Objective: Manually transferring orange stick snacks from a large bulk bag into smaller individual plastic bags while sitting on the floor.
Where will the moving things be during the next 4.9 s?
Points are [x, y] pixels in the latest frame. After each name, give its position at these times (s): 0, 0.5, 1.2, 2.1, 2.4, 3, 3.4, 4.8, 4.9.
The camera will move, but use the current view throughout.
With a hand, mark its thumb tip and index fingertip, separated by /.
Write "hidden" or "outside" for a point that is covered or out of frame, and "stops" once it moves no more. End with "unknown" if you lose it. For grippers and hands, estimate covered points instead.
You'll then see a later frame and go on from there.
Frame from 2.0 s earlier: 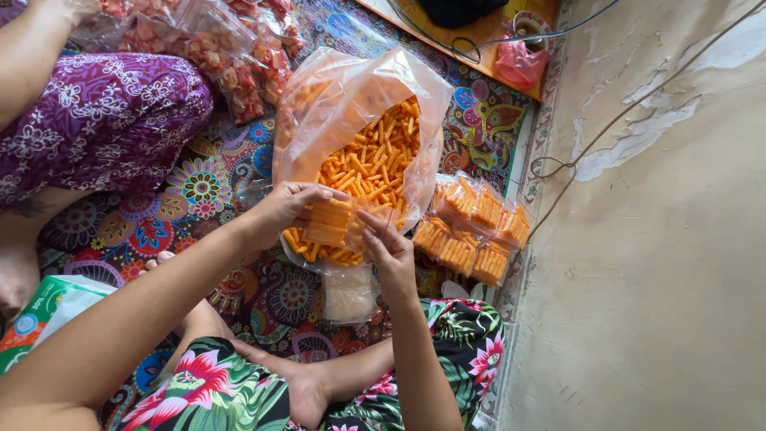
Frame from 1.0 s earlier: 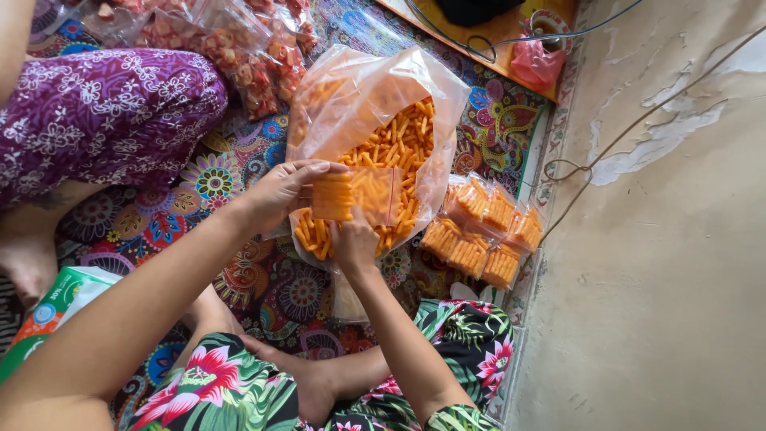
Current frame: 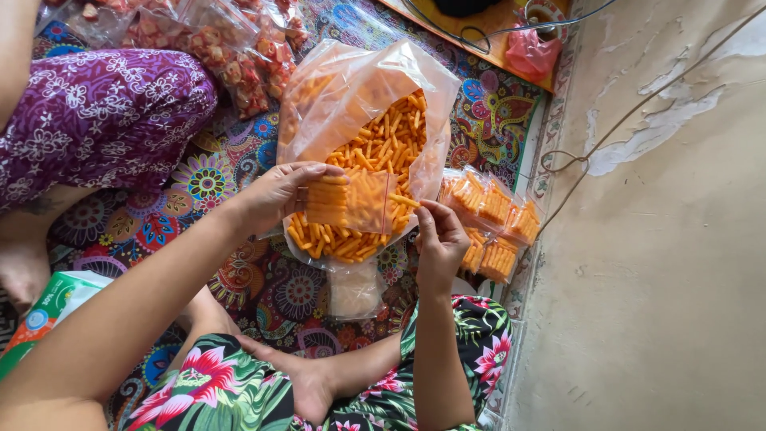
small clear zip bag of orange sticks: [346, 200] [350, 211] [358, 226] [355, 224] [351, 225] [348, 226] [391, 212] [373, 241] [369, 242]
orange snack stick: [403, 200] [390, 209] [380, 213] [368, 207] [361, 206] [347, 198] hidden hidden hidden
left hand: [319, 169]/[337, 170] [328, 177]/[342, 179] [347, 200]/[355, 197] [344, 196]/[349, 194] [341, 194]/[344, 193] [347, 202]/[356, 193] [313, 210]/[315, 185] [355, 232]/[365, 221] [349, 231]/[359, 221]
right hand: [423, 207]/[424, 202] [409, 217]/[409, 213] [401, 223]/[401, 227] [391, 225]/[390, 222] [389, 233]/[381, 220] [385, 238]/[366, 217] [421, 225]/[413, 194] [407, 248]/[385, 249] [407, 248]/[390, 256]

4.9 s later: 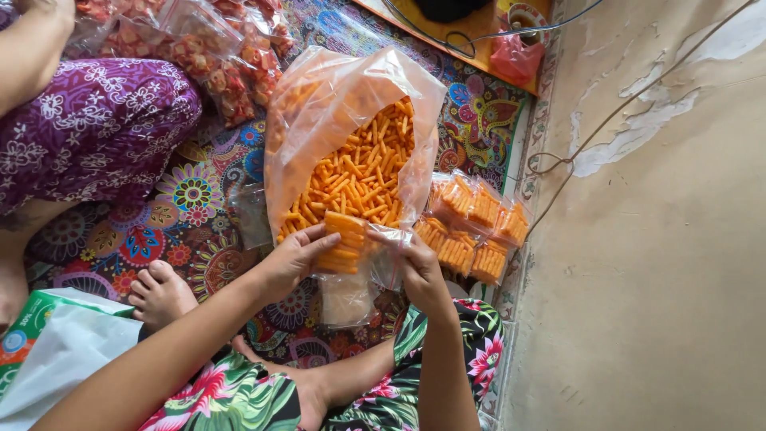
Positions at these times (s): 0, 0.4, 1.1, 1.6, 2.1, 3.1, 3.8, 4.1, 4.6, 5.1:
small clear zip bag of orange sticks: [358, 247] [348, 241] [321, 229] [316, 233] [325, 239] [289, 192] [301, 188] [297, 189] [279, 172] [289, 182]
left hand: [338, 236]/[348, 225] [330, 229]/[334, 219] [300, 224]/[305, 217] [289, 223]/[295, 217] [282, 217]/[312, 224] [234, 156]/[273, 170] [251, 157]/[286, 170] [237, 161]/[282, 172] [212, 143]/[262, 155] [240, 152]/[275, 164]
right hand: [396, 252]/[379, 260] [383, 236]/[372, 239] [362, 233]/[362, 214] [343, 223]/[349, 200] [342, 228]/[342, 207] [369, 210]/[371, 207] [362, 204]/[366, 191] [347, 239]/[351, 221] [345, 212]/[344, 201] [335, 196]/[337, 192]

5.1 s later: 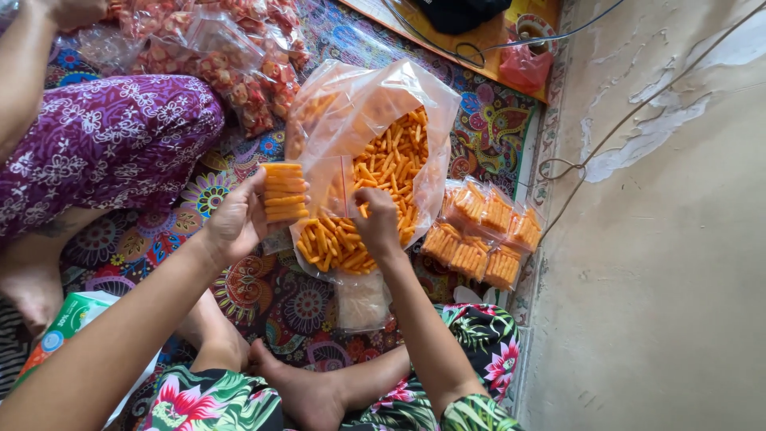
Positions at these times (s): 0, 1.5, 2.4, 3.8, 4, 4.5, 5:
small clear zip bag of orange sticks: [305, 190] [335, 221] [342, 222] [323, 204] [322, 206] [322, 206] [330, 210]
orange snack stick: [364, 210] [346, 221] [338, 215] hidden hidden hidden hidden
orange snack stick: hidden hidden hidden hidden hidden [389, 205] [355, 217]
left hand: [258, 162]/[292, 172] [316, 226]/[322, 200] [327, 229]/[334, 206] [296, 193]/[306, 188] [299, 194]/[307, 189] [297, 194]/[307, 190] [307, 196]/[318, 191]
right hand: [349, 203]/[351, 200] [364, 229]/[363, 221] [349, 229]/[356, 220] [337, 234]/[337, 229] [333, 228]/[324, 218] [398, 210]/[404, 201] [365, 226]/[371, 217]

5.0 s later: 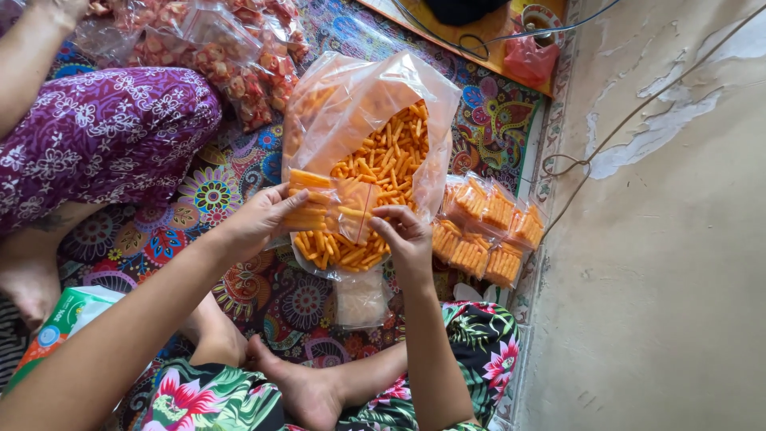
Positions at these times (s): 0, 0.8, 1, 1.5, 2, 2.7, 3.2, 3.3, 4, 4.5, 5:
small clear zip bag of orange sticks: [329, 206] [337, 212] [338, 212] [325, 198] [326, 201] [329, 212] [336, 224] [335, 224] [338, 227] [336, 226] [331, 222]
orange snack stick: [354, 213] [331, 215] [327, 219] hidden hidden hidden hidden hidden hidden hidden hidden
orange snack stick: hidden hidden hidden hidden hidden [384, 221] [355, 219] [351, 219] [336, 212] hidden hidden
left hand: [306, 191]/[317, 186] [320, 198]/[333, 196] [324, 206]/[335, 194] [303, 187]/[315, 178] [303, 188]/[312, 184] [306, 196]/[317, 192] [315, 210]/[325, 203] [315, 213]/[325, 203] [322, 216]/[332, 209] [318, 206]/[327, 206] [317, 200]/[323, 200]
right hand: [365, 222]/[371, 213] [344, 223]/[349, 214] [343, 224]/[344, 212] [318, 234]/[326, 231] [359, 220]/[360, 215] [400, 226]/[404, 223] [370, 227]/[374, 223] [365, 227]/[371, 221] [349, 229]/[354, 221] [360, 242]/[345, 219] [362, 237]/[350, 214]

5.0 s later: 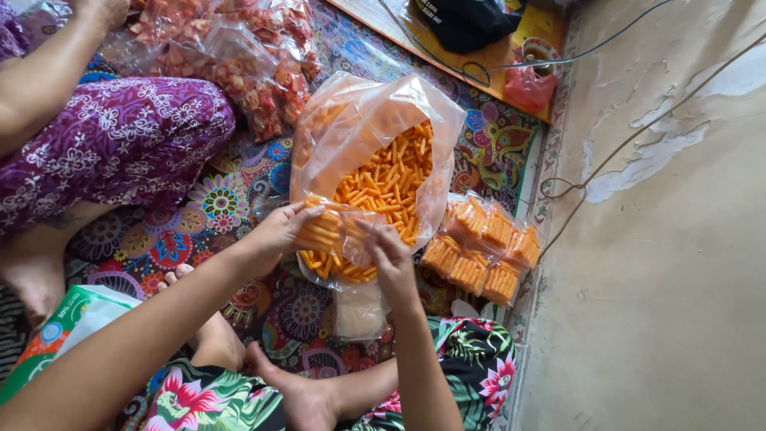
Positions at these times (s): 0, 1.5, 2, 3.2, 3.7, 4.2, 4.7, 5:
small clear zip bag of orange sticks: [337, 230] [327, 209] [338, 219] [340, 231] stops
orange snack stick: hidden [386, 232] [387, 239] [359, 227] [362, 228] [355, 224] [334, 209] hidden
left hand: [325, 207]/[331, 207] [306, 191]/[313, 190] [321, 200]/[329, 197] [329, 216]/[336, 208] [332, 217]/[339, 212] [334, 220]/[340, 217] [333, 222]/[338, 215] [336, 234]/[341, 215]
right hand: [367, 246]/[356, 222] [388, 247]/[389, 243] [394, 250]/[394, 245] [376, 237]/[378, 236] [379, 239]/[382, 238] [365, 235]/[373, 238] [372, 247]/[356, 221] [376, 245]/[361, 225]

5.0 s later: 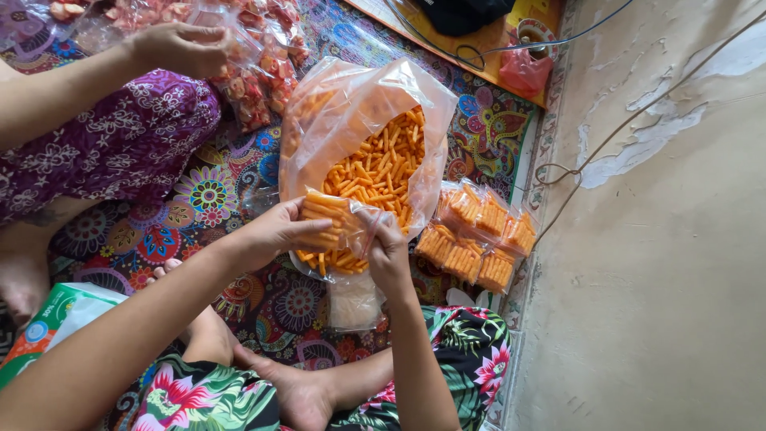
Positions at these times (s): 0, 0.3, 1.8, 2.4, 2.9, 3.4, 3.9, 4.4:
orange snack stick: hidden hidden [388, 220] [357, 228] [354, 234] [348, 247] [350, 240] [344, 243]
left hand: [327, 227]/[332, 207] [322, 237]/[328, 198] [314, 230]/[324, 195] [315, 236]/[327, 200] [318, 241]/[327, 204] [321, 243]/[333, 208] [323, 242]/[335, 209] [329, 222]/[343, 207]
right hand: [369, 237]/[353, 217] [397, 225]/[382, 207] [404, 230]/[404, 221] [379, 232]/[376, 224] [377, 234]/[368, 233] [367, 247]/[365, 246] [364, 247]/[361, 238] [354, 251]/[360, 244]

